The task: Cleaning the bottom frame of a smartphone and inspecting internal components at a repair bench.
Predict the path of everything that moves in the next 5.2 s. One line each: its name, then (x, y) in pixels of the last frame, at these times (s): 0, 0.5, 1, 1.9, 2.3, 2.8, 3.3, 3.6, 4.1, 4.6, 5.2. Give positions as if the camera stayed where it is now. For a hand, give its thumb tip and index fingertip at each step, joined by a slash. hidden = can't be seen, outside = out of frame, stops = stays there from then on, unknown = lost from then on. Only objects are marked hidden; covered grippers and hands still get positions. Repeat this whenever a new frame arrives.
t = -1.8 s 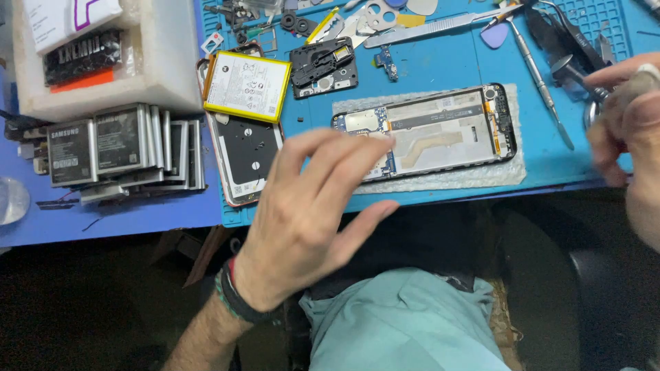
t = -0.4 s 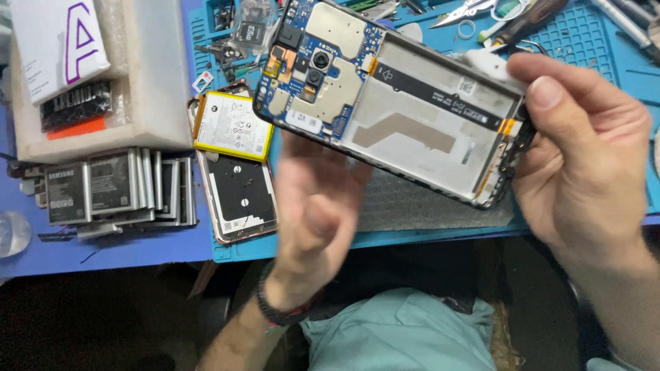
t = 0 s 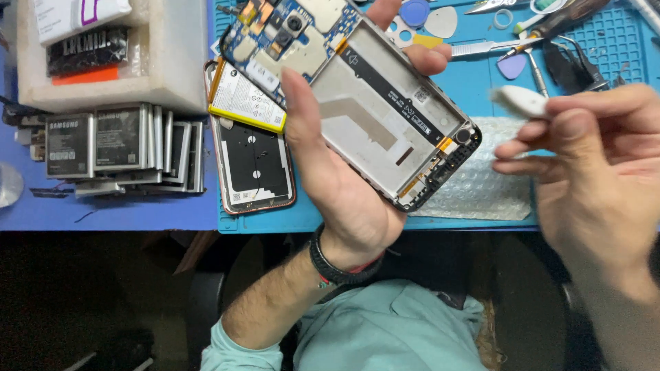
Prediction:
opened smartphone chassis: (351, 93) (345, 109) (340, 99) (327, 97) (328, 99) (333, 99) (336, 100) (341, 98) (335, 95) (367, 99) (378, 102)
white toothbrush: (531, 104) (488, 170) (435, 188) (463, 144) (455, 162) (433, 184) (464, 151) (427, 200) (471, 143) (574, 134) (514, 189)
left hand: (283, 81)/(394, 14) (282, 99)/(421, 92) (280, 93)/(377, 48) (275, 95)/(377, 75) (273, 96)/(374, 70) (276, 97)/(371, 55) (276, 95)/(375, 50) (284, 90)/(380, 40) (279, 91)/(375, 45) (298, 76)/(418, 46) (315, 61)/(449, 69)
right hand: (571, 113)/(564, 105) (509, 161)/(499, 151) (445, 164)/(436, 170) (480, 126)/(472, 127) (465, 142)/(457, 142) (448, 168)/(442, 163) (471, 139)/(466, 139) (439, 187)/(431, 183) (483, 124)/(478, 128) (582, 125)/(577, 125) (549, 182)/(528, 168)

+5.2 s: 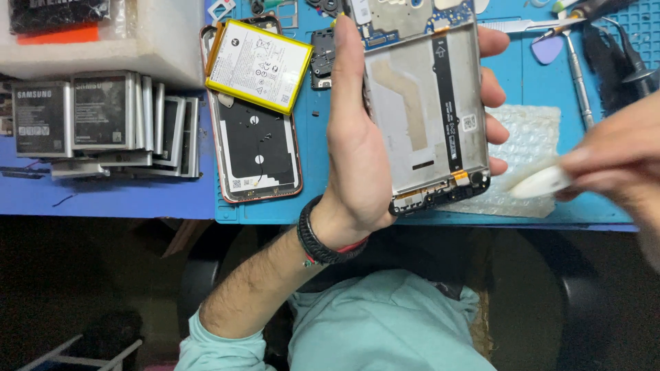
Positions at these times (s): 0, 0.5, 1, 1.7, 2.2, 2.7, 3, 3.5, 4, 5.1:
opened smartphone chassis: (418, 77) (440, 98) (453, 134) (456, 137) (459, 145) (454, 132) (445, 117) (481, 157) (478, 166) (495, 163)
white toothbrush: (544, 182) (498, 212) (502, 191) (522, 174) (540, 166) (497, 225) (503, 205) (567, 115) (622, 71) (574, 145)
left hand: (342, 26)/(500, 42) (369, 21)/(512, 80) (402, 67)/(497, 93) (391, 64)/(504, 108) (398, 81)/(477, 91) (391, 69)/(472, 73) (403, 59)/(458, 63) (479, 120)/(468, 53) (476, 124)/(472, 64) (491, 130)/(483, 63)
right hand: (587, 177)/(561, 160) (517, 191)/(510, 189) (521, 174)/(506, 169) (546, 147)/(532, 149) (572, 135)/(553, 144) (521, 204)/(500, 196) (526, 185)/(512, 176) (612, 80)/(570, 90) outside/(637, 35) (614, 115)/(574, 108)

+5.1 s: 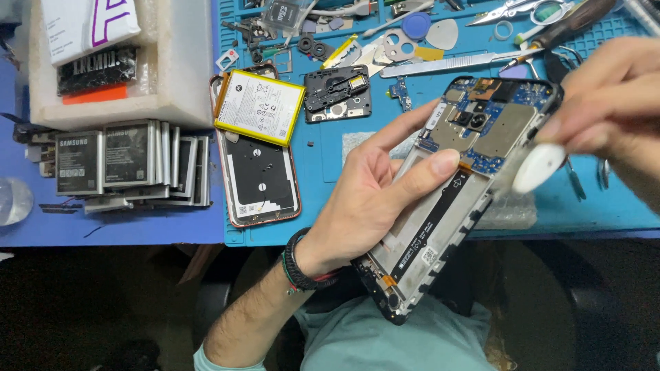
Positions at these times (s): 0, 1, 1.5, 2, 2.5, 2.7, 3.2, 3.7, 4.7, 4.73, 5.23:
opened smartphone chassis: (459, 189) (402, 94) (433, 73) (424, 102) (426, 104) (431, 106) (433, 99) (438, 96) (456, 86) (454, 92) (473, 70)
white toothbrush: (542, 165) (486, 127) (578, 13) (484, 95) (512, 53) (482, 107) (501, 77) (519, 45) outside outside (639, 32)
left hand: (444, 162)/(444, 102) (364, 96)/(396, 27) (487, 87)/(515, 3) (469, 127)/(504, 35) (456, 127)/(496, 34) (477, 134)/(503, 29) (469, 120)/(501, 21) (464, 121)/(506, 25) (471, 117)/(530, 25) (469, 119)/(526, 20) (478, 115)/outside
right hand: (572, 137)/(538, 132) (509, 111)/(491, 105) outside (523, 55)/(504, 59) (556, 12)/(534, 20) (521, 69)/(500, 70) (545, 37)/(521, 40) outside/(533, 13) outside outside outside/(650, 9)

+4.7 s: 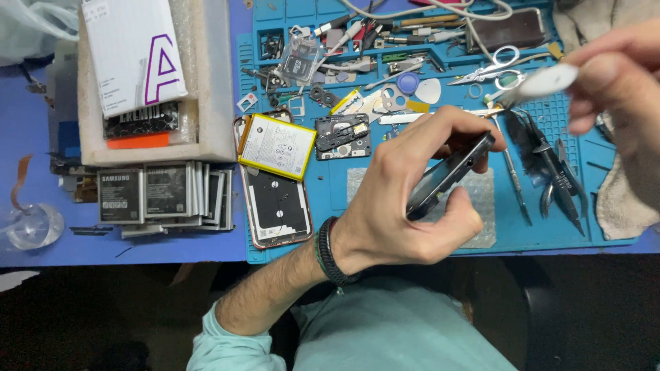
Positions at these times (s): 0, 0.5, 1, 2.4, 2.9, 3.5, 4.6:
opened smartphone chassis: (450, 175) (461, 154) (481, 172) (443, 185) (442, 181) (418, 194) (427, 191)
white toothbrush: (550, 80) (584, 91) hidden (517, 151) (494, 161) (496, 159) (388, 226)
left hand: (458, 193)/(494, 141) (463, 182)/(488, 100) (404, 202)/(458, 166) (393, 204)/(416, 198) (394, 204)/(403, 198) (392, 238)/(387, 201) (389, 236)/(381, 229)
right hand: (584, 70)/(564, 69) (617, 80)/(593, 73) unknown

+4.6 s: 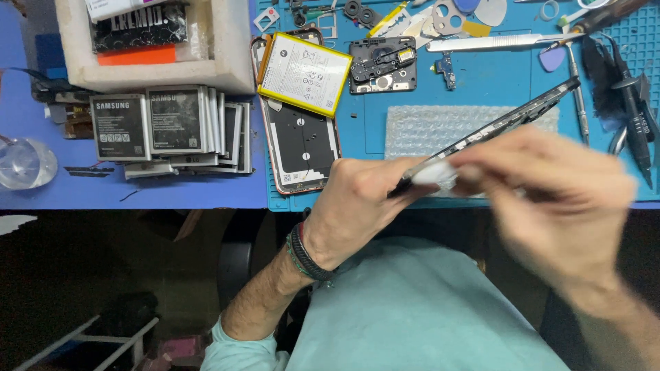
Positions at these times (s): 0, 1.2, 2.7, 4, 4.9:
opened smartphone chassis: (487, 132) (491, 132) (613, 136) (602, 125) (606, 118)
white toothbrush: (437, 173) (446, 224) (600, 154) outside (658, 100)
left hand: (434, 186)/(424, 179) (441, 188)/(436, 160) (605, 143)/(628, 111) (599, 128)/(622, 98) (595, 128)/(612, 94)
right hand: (472, 155)/(465, 151) (473, 205)/(463, 203) outside outside outside

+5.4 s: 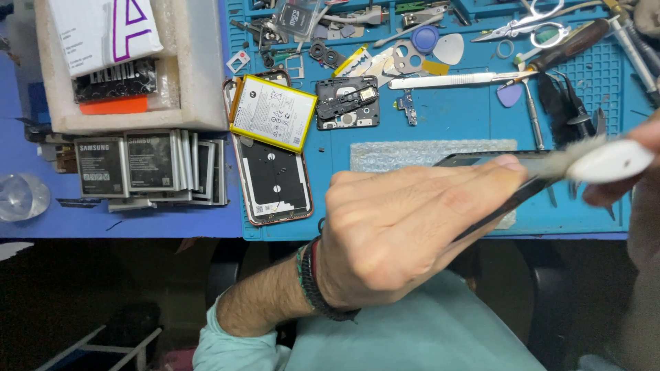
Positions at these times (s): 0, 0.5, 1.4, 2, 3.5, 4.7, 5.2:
opened smartphone chassis: (500, 201) (532, 176) (523, 153) (518, 156) (484, 193) (397, 149) (446, 193)
white toothbrush: (613, 162) (530, 212) (523, 140) hidden (602, 142) (621, 163) (633, 193)
left hand: (503, 206)/(511, 174) (504, 205)/(515, 176) (488, 163)/(491, 117) (474, 162)/(510, 150) (485, 211)/(483, 188) (384, 101)/(359, 68) (521, 199)/(546, 156)
right hand: (632, 162)/(600, 148) (598, 172)/(570, 172) (561, 160)/(550, 138) (556, 159)/(546, 140) (626, 162)/(592, 145) (653, 166)/(629, 142) outside/(632, 178)

